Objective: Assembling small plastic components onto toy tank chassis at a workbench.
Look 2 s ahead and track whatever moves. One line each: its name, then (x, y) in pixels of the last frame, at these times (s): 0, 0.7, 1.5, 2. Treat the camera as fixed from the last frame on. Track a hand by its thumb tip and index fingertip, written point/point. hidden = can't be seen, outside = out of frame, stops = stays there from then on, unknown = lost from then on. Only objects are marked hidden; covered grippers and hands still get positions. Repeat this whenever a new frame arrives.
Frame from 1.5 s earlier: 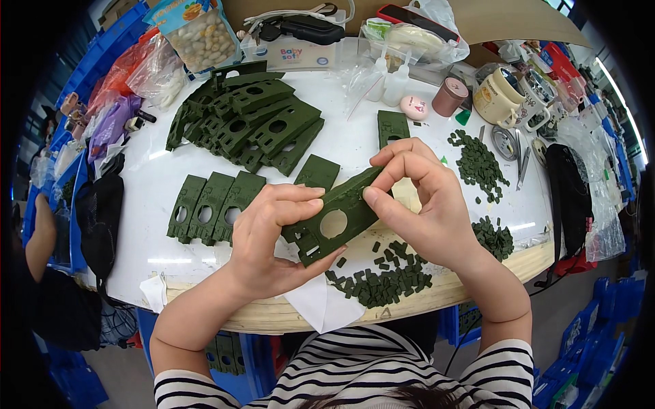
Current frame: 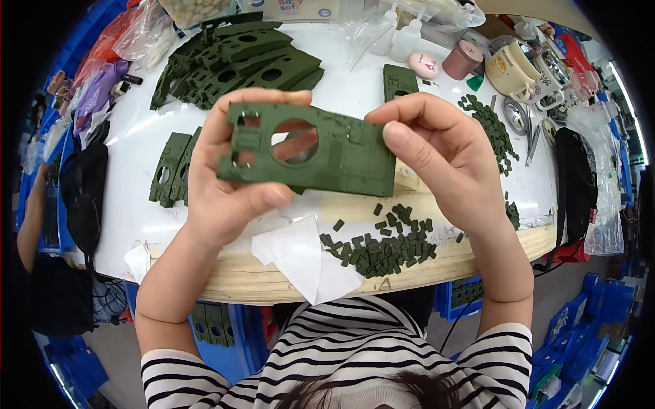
green toy tank chassis: (310, 149) (253, 102) (342, 191) (351, 204)
left hand: (291, 201)/(271, 85) (189, 89)/(235, 61) (325, 184)/(336, 123) (339, 205)/(347, 131)
right hand: (390, 133)/(372, 119) (345, 248)/(344, 235) (374, 188)/(363, 169) (369, 189)/(371, 177)

